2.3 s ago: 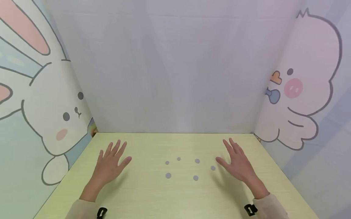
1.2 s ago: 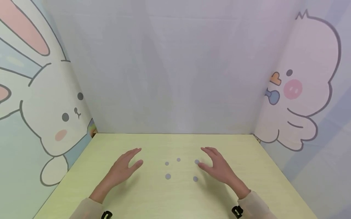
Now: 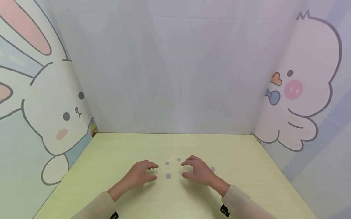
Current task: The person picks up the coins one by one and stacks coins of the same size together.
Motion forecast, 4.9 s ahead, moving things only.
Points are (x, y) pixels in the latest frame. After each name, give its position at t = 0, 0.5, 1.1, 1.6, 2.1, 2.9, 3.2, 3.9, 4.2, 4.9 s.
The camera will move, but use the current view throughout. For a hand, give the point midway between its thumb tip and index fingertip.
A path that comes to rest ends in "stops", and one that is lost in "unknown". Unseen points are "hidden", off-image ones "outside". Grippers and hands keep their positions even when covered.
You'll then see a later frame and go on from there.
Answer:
large silver coin: (168, 176) (168, 176) (168, 176) (168, 176) (168, 176) (168, 176) (167, 177) (160, 179) (157, 180) (148, 183)
left hand: (156, 176) (159, 178) (162, 179) (164, 179) (165, 179) (166, 178) (165, 180) (158, 182) (154, 183) (146, 187)
right hand: (182, 172) (176, 177) (173, 179) (171, 179) (170, 178) (169, 179) (168, 179) (161, 182) (157, 183) (149, 187)

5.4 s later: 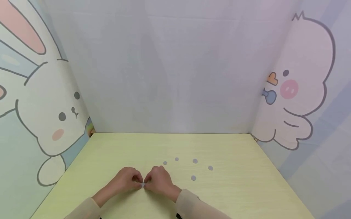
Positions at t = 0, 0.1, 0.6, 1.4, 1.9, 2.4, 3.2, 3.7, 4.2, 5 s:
right hand: (143, 188) (143, 189) (140, 189) (139, 189) (140, 190) (154, 177) (188, 158) (196, 159) (197, 162) (196, 164)

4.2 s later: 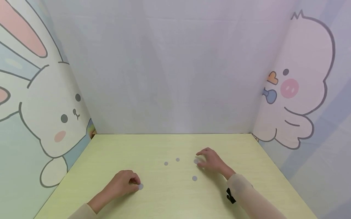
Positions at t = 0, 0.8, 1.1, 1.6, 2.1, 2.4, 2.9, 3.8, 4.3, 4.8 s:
large silver coin: (196, 162) (196, 162) (196, 162) (196, 162) (196, 162) (196, 162) (197, 162) (191, 163) (186, 165) (180, 167)
right hand: (198, 162) (197, 164) (197, 164) (197, 164) (196, 165) (196, 165) (197, 164) (192, 165) (186, 167) (180, 169)

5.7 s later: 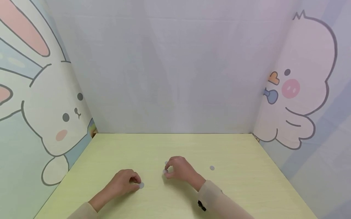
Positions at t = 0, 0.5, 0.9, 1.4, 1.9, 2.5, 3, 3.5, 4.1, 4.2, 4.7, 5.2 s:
large silver coin: (166, 172) (156, 177) (150, 182) (145, 183) (143, 185) stops
right hand: (165, 174) (156, 180) (150, 184) (145, 186) (143, 188) stops

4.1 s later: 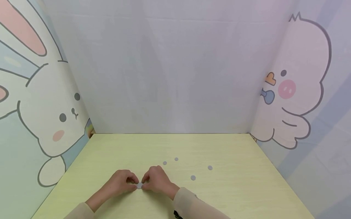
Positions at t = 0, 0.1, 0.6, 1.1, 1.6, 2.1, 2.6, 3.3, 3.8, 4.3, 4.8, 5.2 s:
right hand: (141, 189) (140, 189) (139, 189) (140, 189) (140, 188) (139, 189) (140, 189) (141, 189) (147, 185) (157, 173) (167, 165) (168, 165)

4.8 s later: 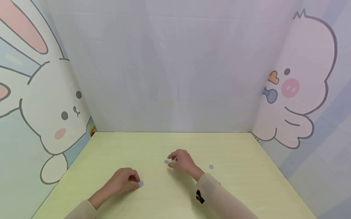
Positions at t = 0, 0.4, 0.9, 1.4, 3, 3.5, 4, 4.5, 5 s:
small silver coin: (166, 162) (166, 162) (166, 162) (166, 162) (167, 167) (166, 173) (167, 178) (167, 181) (166, 183)
right hand: (168, 164) (169, 163) (167, 163) (166, 164) (166, 170) (166, 176) (167, 181) (166, 185) (166, 187)

